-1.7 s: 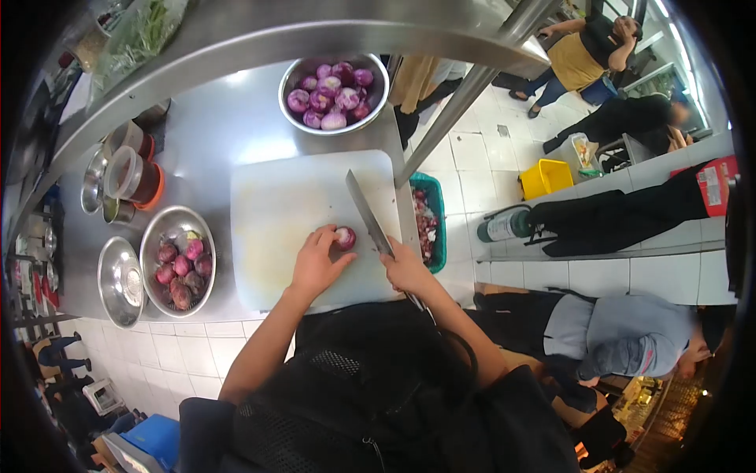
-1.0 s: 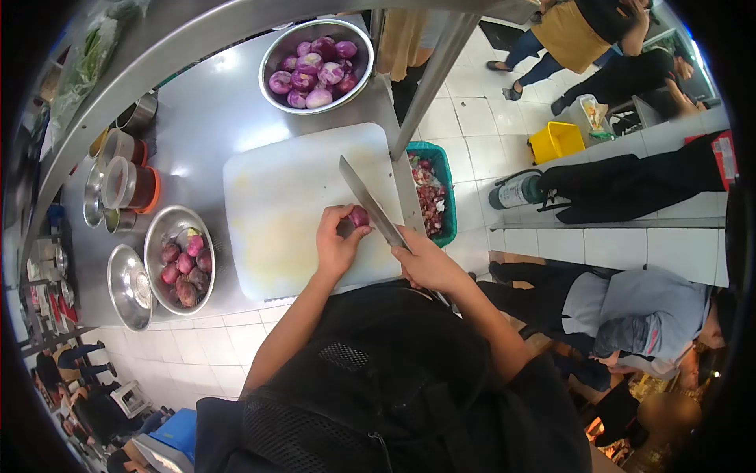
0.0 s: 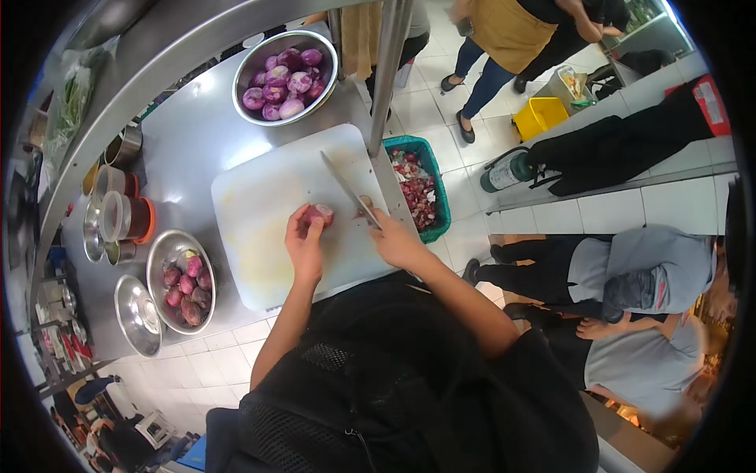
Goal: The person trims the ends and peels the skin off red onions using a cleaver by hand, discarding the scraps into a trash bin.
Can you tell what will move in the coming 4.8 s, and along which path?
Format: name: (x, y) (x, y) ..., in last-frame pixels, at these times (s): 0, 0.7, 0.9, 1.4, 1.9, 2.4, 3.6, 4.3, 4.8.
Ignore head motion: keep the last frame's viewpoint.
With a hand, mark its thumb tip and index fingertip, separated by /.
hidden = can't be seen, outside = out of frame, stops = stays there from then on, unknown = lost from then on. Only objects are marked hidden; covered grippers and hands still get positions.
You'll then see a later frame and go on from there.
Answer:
red onion: (320, 215) (354, 220) (355, 217) (360, 211) (359, 215) hidden hidden hidden hidden
steel cleaver: (351, 193) (372, 198) (354, 206) (329, 230) (325, 232) (336, 227) (343, 225) stops
left hand: (320, 216)/(312, 202) (343, 222)/(344, 197) (355, 222)/(352, 199) (349, 215)/(359, 206) (349, 217)/(355, 206) (356, 225)/(356, 212) (368, 237)/(366, 217) (360, 238)/(358, 226) (362, 236)/(359, 229)
right hand: (376, 228)/(370, 200) (403, 241)/(412, 202) (394, 238)/(399, 197) (372, 256)/(380, 197) (365, 259)/(378, 202) (375, 251)/(378, 214) (382, 251)/(383, 216) (375, 250)/(378, 225) (377, 247)/(379, 226)

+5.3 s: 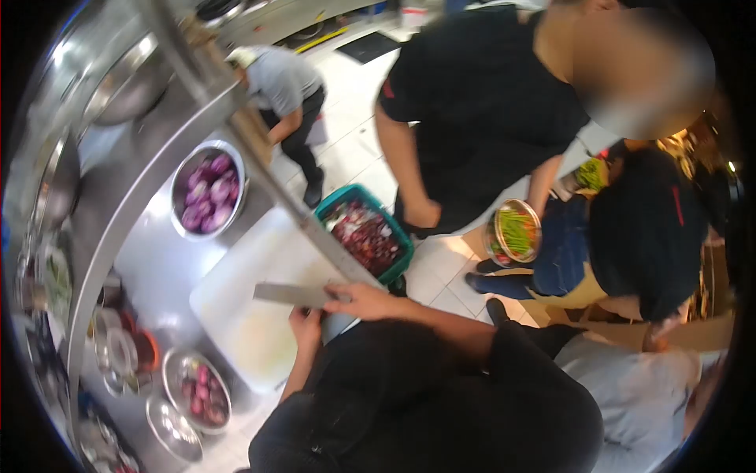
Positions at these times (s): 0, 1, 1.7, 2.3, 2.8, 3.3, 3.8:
red onion: hidden (337, 257) (344, 216) (339, 224) (341, 217) (340, 228) (336, 232)
steel cleaver: (293, 294) (347, 216) (318, 215) (339, 183) (315, 214) (348, 193) (339, 193)
left hand: (318, 298)/(316, 294) (332, 255)/(331, 241) (345, 225)/(340, 212) (334, 222)/(335, 213) (337, 224)/(335, 212) (334, 227)/(334, 219) (326, 232)/(333, 221)
right hand: (329, 304)/(329, 286) (369, 232)/(354, 247) (352, 234)/(356, 207) (365, 205)/(356, 206) (346, 233)/(354, 209) (368, 205)/(360, 228) (359, 211)/(352, 211)

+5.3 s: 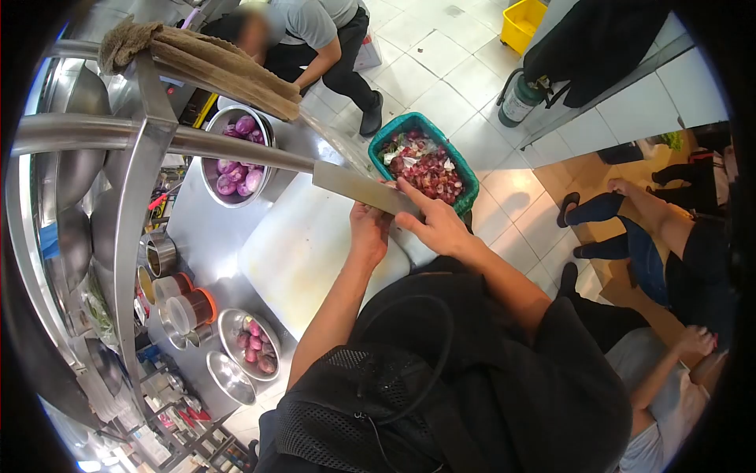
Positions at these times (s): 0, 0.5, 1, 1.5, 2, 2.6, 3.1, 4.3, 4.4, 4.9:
red onion: hidden (384, 202) (394, 188) (393, 188) (395, 180) (399, 178) (399, 175) (400, 181) (400, 168) (401, 181)
steel cleaver: (359, 189) (393, 156) (367, 181) (369, 169) (387, 148) (387, 150) (380, 154) (378, 153) (375, 167) (389, 149)
left hand: (386, 194)/(381, 179) (379, 202)/(379, 185) (386, 197)/(386, 178) (388, 193)/(385, 172) (387, 179)/(388, 167) (396, 175)/(391, 166) (391, 170)/(386, 163) (389, 175)/(389, 166) (394, 171)/(392, 162) (397, 176)/(396, 166)
right hand: (398, 216)/(406, 178) (429, 176)/(413, 189) (414, 209)/(411, 172) (417, 193)/(403, 166) (420, 159)/(410, 159) (422, 162)/(412, 161) (424, 167)/(415, 141) (424, 168)/(417, 149) (423, 177)/(418, 153) (429, 155)/(412, 161)

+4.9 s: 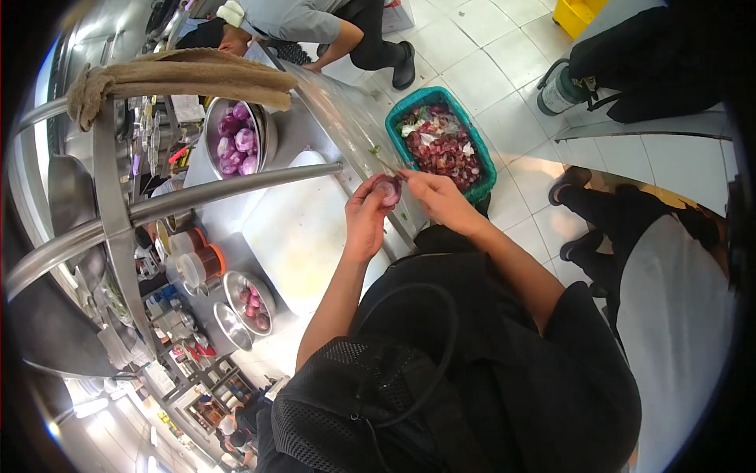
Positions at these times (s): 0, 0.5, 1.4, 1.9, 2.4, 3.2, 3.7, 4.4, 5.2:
red onion: (386, 190) (387, 183) (386, 197) (389, 186) (391, 206) (387, 202) (384, 199) (388, 209) (390, 207)
steel cleaver: (372, 161) (352, 187) (377, 154) (357, 194) (388, 154) (355, 202) (353, 207) (365, 181) (365, 186)
left hand: (382, 186)/(385, 172) (376, 187)/(380, 176) (379, 190)/(384, 184) (382, 191)/(386, 181) (385, 201)/(384, 189) (382, 209)/(384, 199) (384, 209)/(384, 194) (385, 205)/(381, 192) (384, 200)/(384, 186)
right hand: (412, 176)/(400, 172) (401, 206)/(409, 165) (420, 183)/(414, 171) (404, 215)/(408, 172) (420, 181)/(413, 180) (398, 224)/(398, 188) (398, 230)/(405, 184) (410, 207)/(402, 194) (408, 212)/(412, 173)

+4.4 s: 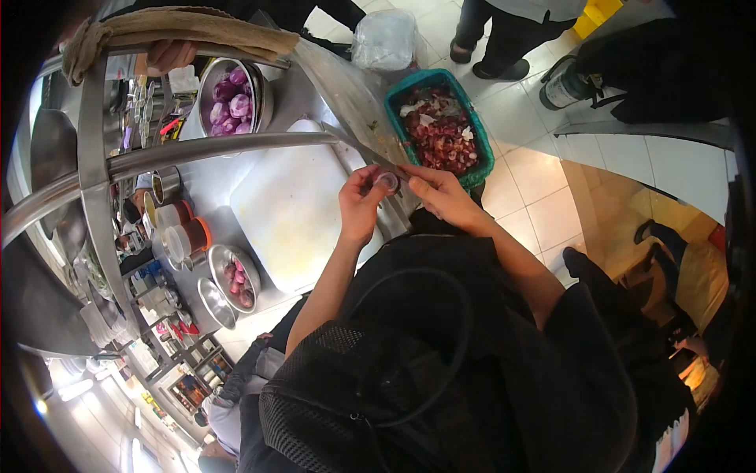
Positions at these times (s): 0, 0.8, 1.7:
red onion: (385, 182) (387, 180) (368, 190)
steel cleaver: (364, 150) (364, 156) (381, 135)
left hand: (383, 178)/(380, 165) (383, 172)/(383, 159) (350, 176)/(371, 168)
right hand: (411, 179)/(402, 167) (408, 184)/(413, 147) (419, 161)/(423, 140)

